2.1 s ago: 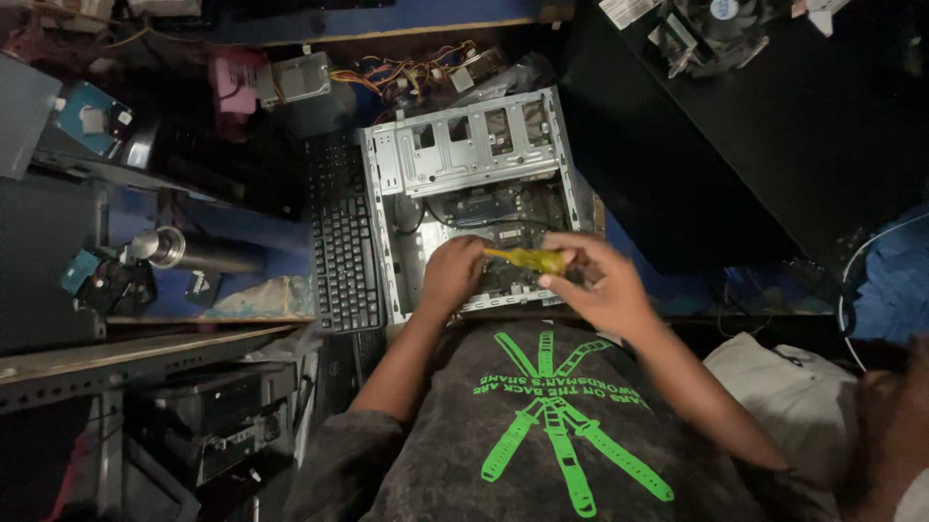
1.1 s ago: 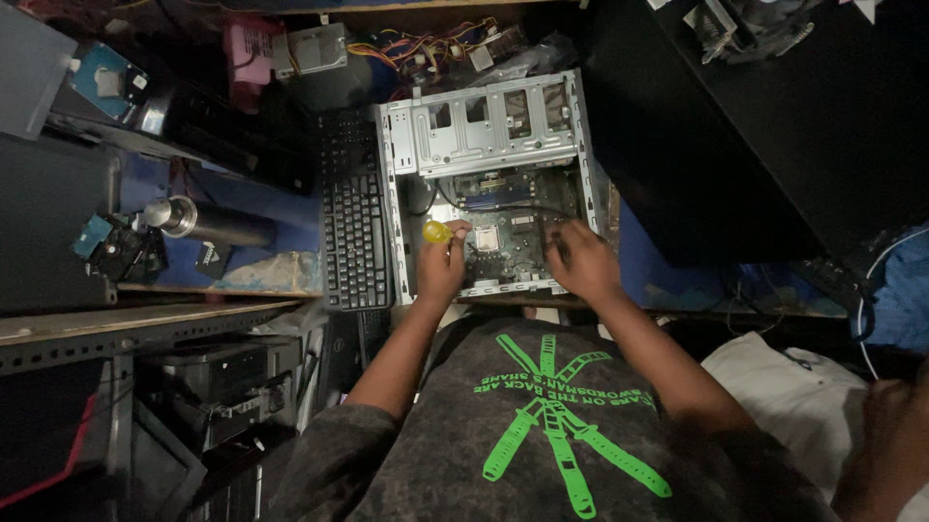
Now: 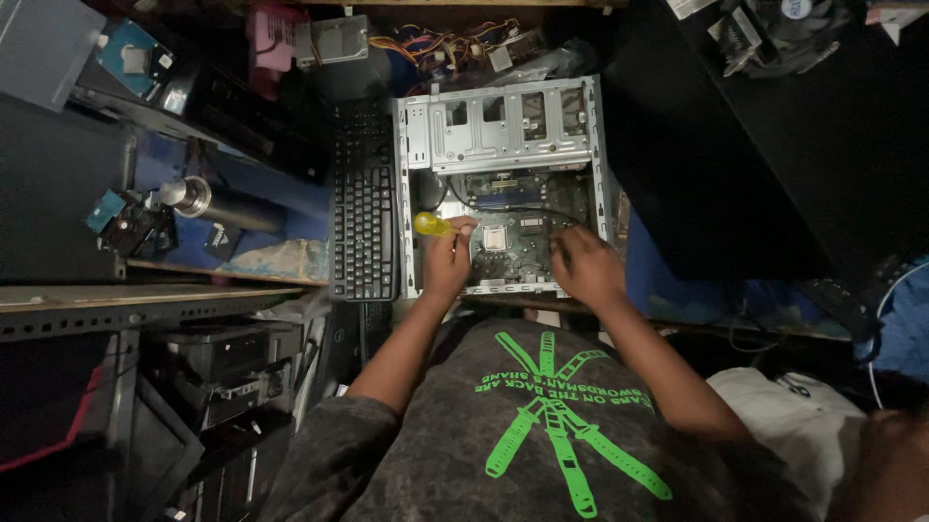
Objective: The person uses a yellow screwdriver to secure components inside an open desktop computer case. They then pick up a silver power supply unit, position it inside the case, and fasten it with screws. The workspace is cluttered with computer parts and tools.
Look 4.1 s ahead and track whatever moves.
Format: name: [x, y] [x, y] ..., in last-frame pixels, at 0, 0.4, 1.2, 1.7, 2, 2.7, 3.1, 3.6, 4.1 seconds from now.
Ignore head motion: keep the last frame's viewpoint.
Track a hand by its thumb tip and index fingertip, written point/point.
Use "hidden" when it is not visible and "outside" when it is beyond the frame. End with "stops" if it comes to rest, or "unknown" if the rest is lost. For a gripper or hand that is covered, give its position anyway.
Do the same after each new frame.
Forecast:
yellow screwdriver: [438, 226] [433, 225] [464, 244] [471, 246] [464, 207] [476, 171] [501, 226] [546, 222] [570, 194]
left hand: [468, 227]/[473, 225] [467, 226]/[472, 224] [495, 239]/[499, 233] [497, 239]/[500, 235] [492, 222]/[495, 219] [495, 211]/[501, 209] [498, 237]/[507, 226] [522, 243]/[510, 238] [506, 189]/[521, 166]
right hand: [556, 250]/[557, 237] [555, 249]/[556, 237] [553, 249]/[556, 243] [554, 249]/[556, 243] [553, 249]/[555, 244] [565, 257]/[567, 241] [568, 252]/[571, 237] [561, 254]/[564, 240] [637, 212]/[641, 197]

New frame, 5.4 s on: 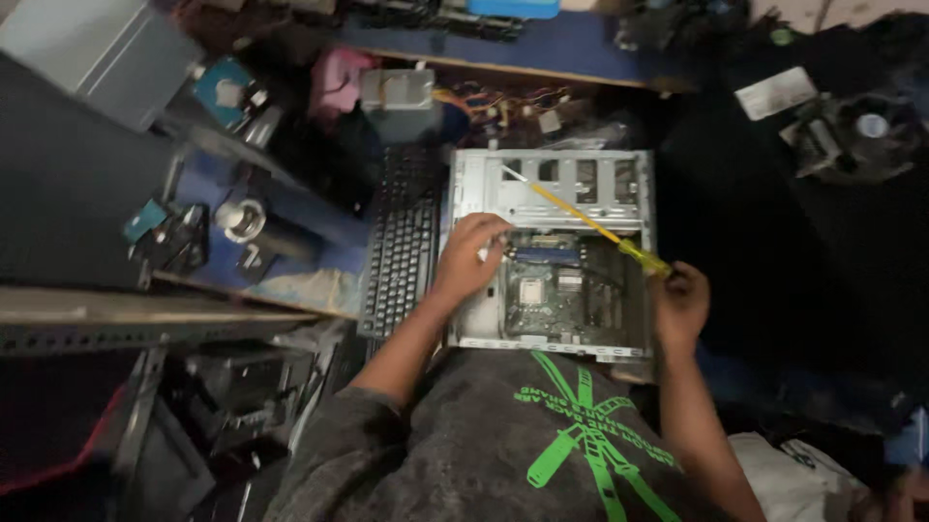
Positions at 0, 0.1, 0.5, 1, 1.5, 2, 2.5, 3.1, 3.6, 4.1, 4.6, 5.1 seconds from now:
silver power supply unit: [105, 55] [105, 55] [105, 55] [101, 93] [71, 67] [69, 45] [182, 54] [434, 118] [519, 183] [537, 191] [531, 212] [475, 238]
left hand: [500, 244]/[507, 227] [458, 234]/[460, 217] [278, 195]/[257, 182] [28, 89]/[119, 123] [35, 73]/[86, 77] [30, 56]/[88, 58] [142, 84]/[198, 90] [411, 170]/[431, 164] [522, 240]/[534, 241] [501, 252]/[519, 244] [503, 241]/[475, 206] [451, 269]/[425, 234]
right hand: [656, 276]/[677, 267] [655, 277]/[680, 267] [641, 301]/[666, 291] [636, 307]/[661, 297] [640, 307]/[665, 297] [645, 308]/[667, 298] [645, 309]/[666, 301] [608, 297]/[625, 286] [610, 202]/[576, 170] [623, 182]/[574, 160] [603, 221]/[563, 178] [547, 226]/[533, 212]

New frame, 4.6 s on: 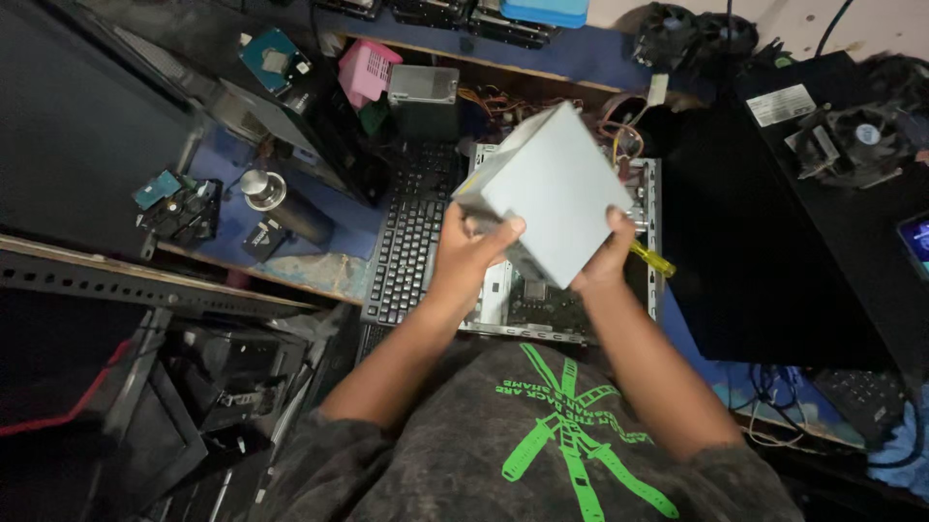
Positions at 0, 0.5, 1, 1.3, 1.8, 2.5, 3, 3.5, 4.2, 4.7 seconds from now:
silver power supply unit: [546, 194] [486, 221] [512, 235] [539, 264] [529, 280] [514, 287] [507, 288] [564, 291] [733, 410] [628, 324]
left hand: [515, 226]/[487, 194] [460, 255]/[435, 220] [512, 295]/[462, 237] [523, 321]/[499, 252] [522, 343]/[528, 282] [456, 323]/[443, 303] [460, 323]/[446, 303] [463, 299]/[451, 277] [546, 240]/[495, 181] [529, 321]/[518, 308]
right hand: [614, 211]/[574, 171] [556, 218]/[541, 207] [566, 237]/[565, 225] [580, 227]/[553, 235] [568, 248]/[558, 257] [522, 277]/[553, 250] [501, 281]/[535, 251] [605, 268]/[602, 237] [778, 308]/[665, 315] [664, 261]/[643, 275]

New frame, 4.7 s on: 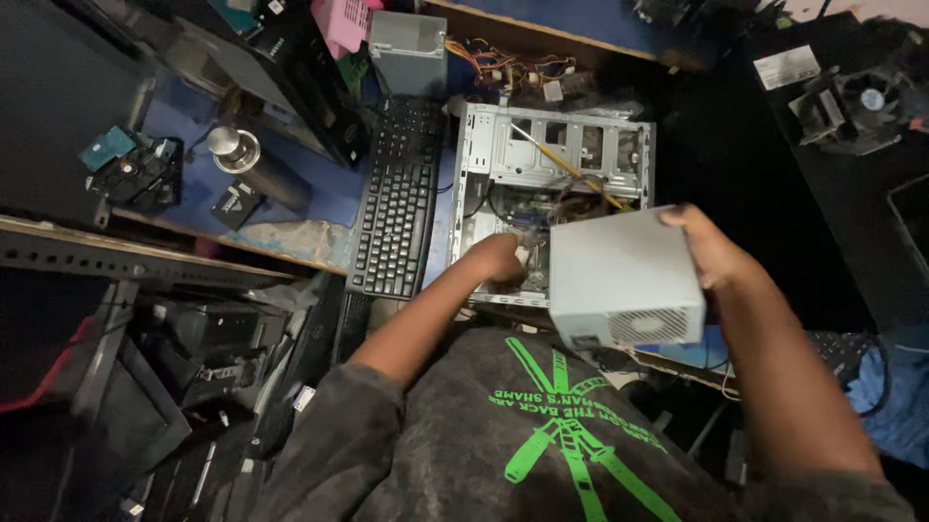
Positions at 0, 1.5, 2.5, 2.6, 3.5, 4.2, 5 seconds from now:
silver power supply unit: [624, 280] [501, 249] [487, 234] [487, 232] [494, 220] stops
left hand: [523, 274]/[511, 260] [452, 257]/[447, 239] [489, 257]/[455, 209] [503, 258]/[469, 201] [512, 240]/[462, 170] [507, 233]/[473, 177] [510, 231]/[477, 174]
right hand: [669, 215]/[644, 228] [487, 214]/[520, 208] [525, 201]/[510, 202] [527, 239]/[521, 208] [543, 247]/[542, 244] [550, 227]/[544, 222] [537, 199]/[532, 213]

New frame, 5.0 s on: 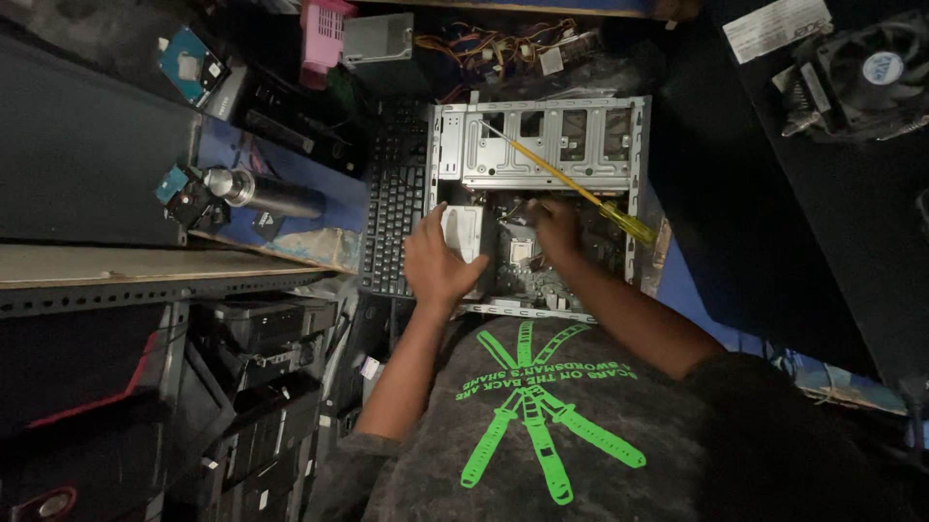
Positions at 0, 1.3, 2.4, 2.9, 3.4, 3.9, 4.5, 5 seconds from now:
left hand: [483, 255]/[440, 202] [483, 263]/[449, 220] [448, 277]/[434, 262] [455, 281]/[437, 257] [457, 282]/[437, 253] [453, 276]/[433, 255] [452, 274]/[434, 251] [452, 268]/[431, 248]
right hand: [531, 201]/[529, 215] [522, 197]/[526, 198] [473, 293]/[462, 211] [465, 249]/[492, 202] [454, 227]/[492, 203] [474, 218]/[506, 195] [491, 292]/[476, 207] [478, 285]/[469, 208]

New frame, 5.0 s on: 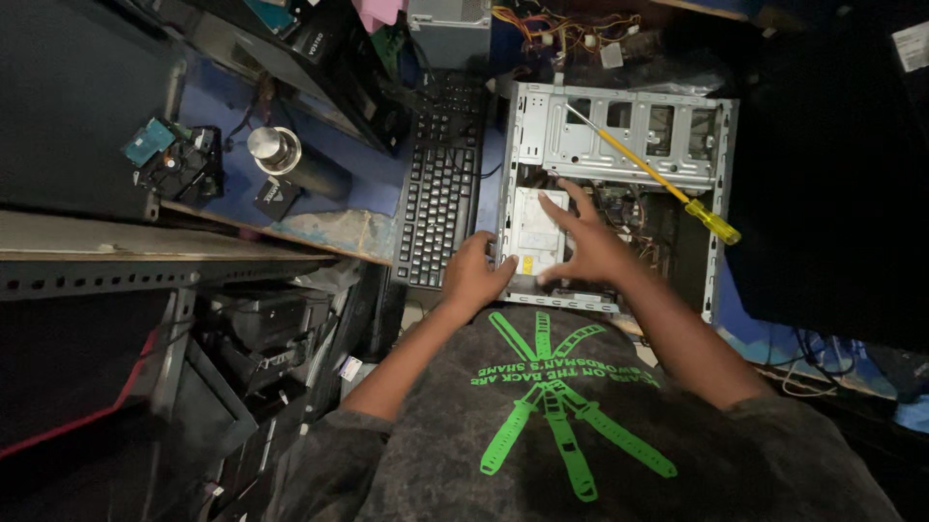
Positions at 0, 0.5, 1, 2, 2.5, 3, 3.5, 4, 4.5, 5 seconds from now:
yellow screwdriver: [653, 174] [653, 174] [647, 177] [640, 195] [622, 163] [457, 129] [447, 89] [471, 70] [478, 73] [492, 81]
left hand: [514, 259]/[492, 236] [516, 262]/[492, 244] [521, 251]/[485, 224] [530, 256]/[495, 222] [530, 254]/[496, 222] [523, 244]/[492, 205] [484, 117]/[476, 110] [480, 88]/[476, 72] [551, 218]/[507, 184] [553, 221]/[505, 188]
right hand: [543, 278]/[542, 198] [520, 240]/[534, 195] [666, 207]/[696, 182] [702, 213]/[687, 198] [662, 176]/[664, 170] [483, 157]/[483, 149] [422, 120]/[425, 99] [447, 31]/[457, 26] [456, 36]/[460, 24] [471, 33]/[476, 27]

